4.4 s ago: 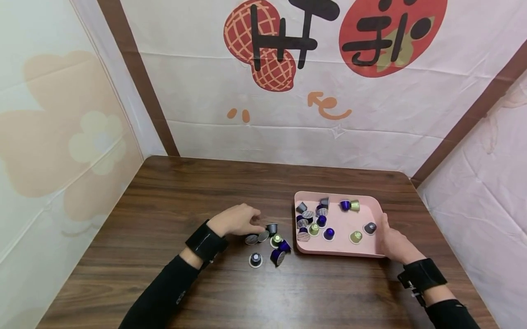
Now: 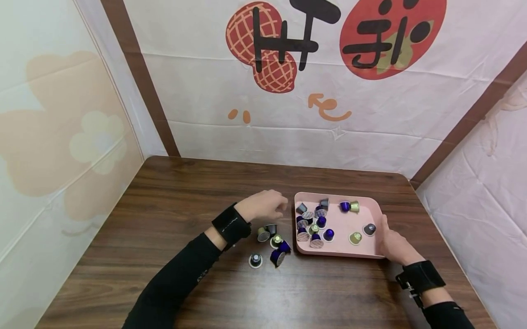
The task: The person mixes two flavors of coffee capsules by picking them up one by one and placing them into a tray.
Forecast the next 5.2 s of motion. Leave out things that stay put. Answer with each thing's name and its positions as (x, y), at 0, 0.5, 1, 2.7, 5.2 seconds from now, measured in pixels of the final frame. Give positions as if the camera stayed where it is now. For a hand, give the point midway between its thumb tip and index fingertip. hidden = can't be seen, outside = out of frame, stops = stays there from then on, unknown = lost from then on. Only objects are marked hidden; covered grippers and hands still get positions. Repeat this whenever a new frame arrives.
light green coffee capsule: (263, 235) (262, 237) (258, 231) (319, 206) (350, 215)
left hand: (271, 214) (255, 235) (250, 235) (310, 213) (258, 230)

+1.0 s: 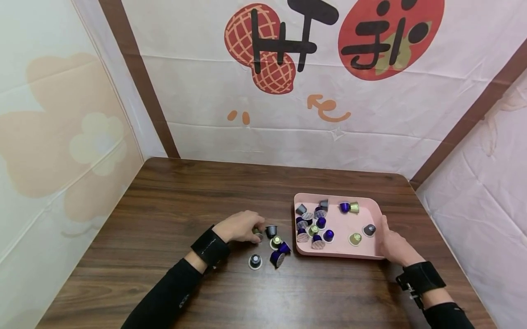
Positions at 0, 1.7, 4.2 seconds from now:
light green coffee capsule: (258, 232) (319, 206) (350, 215)
left hand: (249, 236) (309, 213) (258, 231)

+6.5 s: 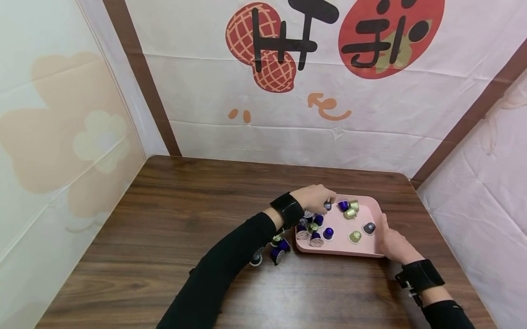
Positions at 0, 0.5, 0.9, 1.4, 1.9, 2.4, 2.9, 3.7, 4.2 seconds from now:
gray coffee capsule with silver lid: (256, 260) (256, 260) (256, 260) (256, 260) (256, 260) (255, 256) (257, 255) (265, 236) (304, 221)
left hand: (318, 209) (330, 206) (322, 205) (283, 207) (251, 239) (247, 258) (248, 257) (258, 239) (296, 223)

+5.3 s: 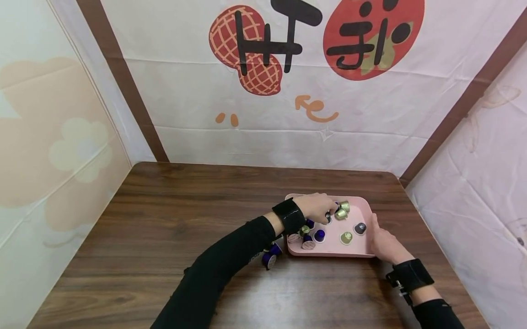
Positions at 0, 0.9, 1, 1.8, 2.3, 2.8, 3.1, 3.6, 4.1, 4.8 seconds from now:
light green coffee capsule: (267, 244) (267, 244) (267, 244) (266, 244) (263, 241) (264, 229) (276, 223) (301, 219) (319, 221) (324, 233)
left hand: (317, 218) (272, 216) (263, 220) (258, 247) (253, 244) (255, 231) (265, 224) (291, 221) (307, 222) (318, 223)

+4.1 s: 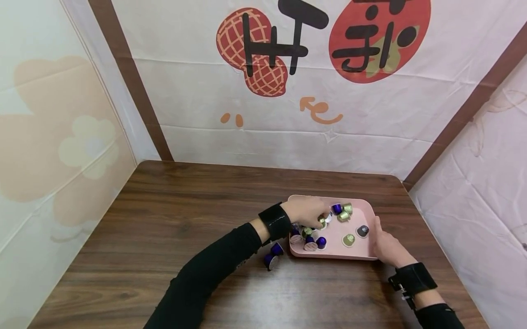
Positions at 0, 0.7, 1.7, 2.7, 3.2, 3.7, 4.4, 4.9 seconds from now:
light green coffee capsule: (322, 222) (326, 235) stops
dark blue coffee capsule: (270, 261) (270, 261) (270, 261) (268, 260) (269, 262) (262, 243) (292, 217) (319, 217)
left hand: (310, 223) (322, 224) (262, 245) (257, 260) (259, 263) (253, 245) (283, 219) (310, 221)

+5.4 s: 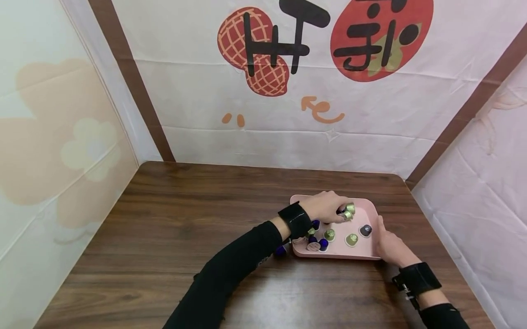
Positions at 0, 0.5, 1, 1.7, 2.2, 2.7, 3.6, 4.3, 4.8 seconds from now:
dark blue coffee capsule: (341, 212) (351, 223) stops
dark blue coffee capsule: (280, 251) (280, 251) (280, 251) (280, 251) (278, 254) (275, 256) (303, 230) (341, 222) (346, 222)
left hand: (335, 215) (335, 214) (290, 225) (266, 251) (269, 256) (265, 259) (296, 233) (333, 222) (337, 223)

